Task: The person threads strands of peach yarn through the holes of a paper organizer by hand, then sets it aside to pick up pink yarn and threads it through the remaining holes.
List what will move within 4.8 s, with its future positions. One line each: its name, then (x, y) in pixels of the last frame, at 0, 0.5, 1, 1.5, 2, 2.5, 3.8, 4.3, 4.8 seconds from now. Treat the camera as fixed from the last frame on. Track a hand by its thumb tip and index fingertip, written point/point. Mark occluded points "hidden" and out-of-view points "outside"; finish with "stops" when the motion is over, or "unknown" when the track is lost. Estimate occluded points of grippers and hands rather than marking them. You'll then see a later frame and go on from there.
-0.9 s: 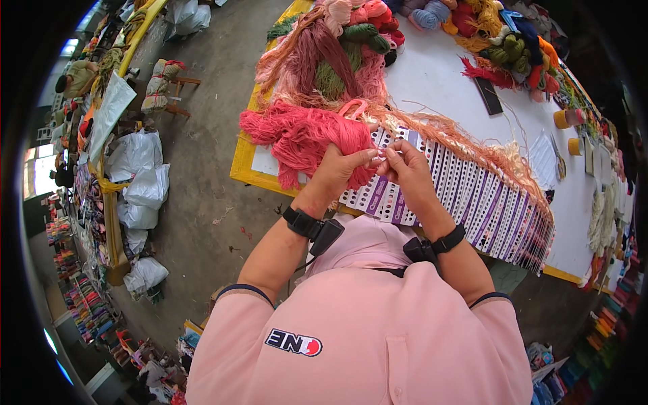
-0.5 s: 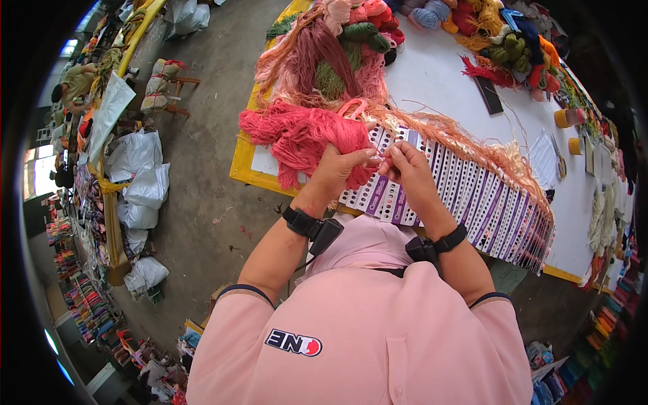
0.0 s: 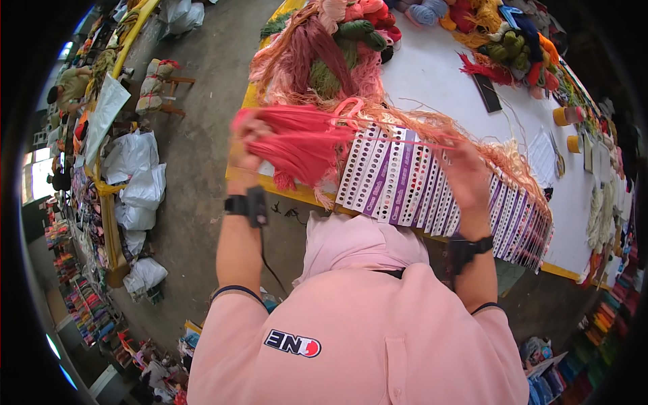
coral pink yarn skein: (292, 142) (270, 124) (298, 131) (301, 131) (299, 129) (299, 132) (269, 127) (309, 133) (311, 134)
left hand: (252, 118)/(259, 110) (316, 112)/(318, 111) (367, 138)/(371, 136) (367, 137)/(365, 135) (368, 133)/(369, 129) (368, 134)/(367, 134) (216, 78)/(218, 77) (357, 126)/(375, 127) (377, 142)/(378, 125)
right hand: (459, 150)/(450, 149) (466, 154)/(463, 145) (378, 136)/(382, 136) (383, 136)/(385, 135) (378, 137)/(379, 142) (377, 144)/(380, 148) (378, 145)/(382, 148) (371, 143)/(369, 143) (388, 147)/(382, 153)

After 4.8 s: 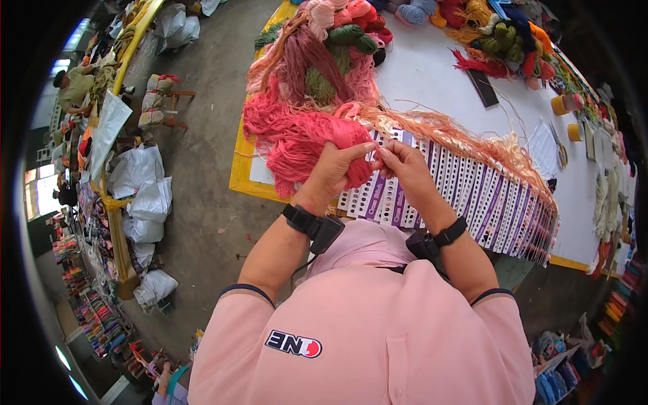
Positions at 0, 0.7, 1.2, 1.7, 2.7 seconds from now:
coral pink yarn skein: (307, 142) (305, 144) (305, 143) (304, 143) (272, 139)
left hand: (372, 146)/(372, 129) (371, 152)/(373, 132) (370, 152)/(373, 133) (369, 154)/(370, 135) (186, 114)/(186, 112)
right hand: (383, 150)/(377, 156) (383, 154)/(378, 159) (389, 149)/(385, 153) (380, 155)/(378, 158) (578, 222)/(579, 220)

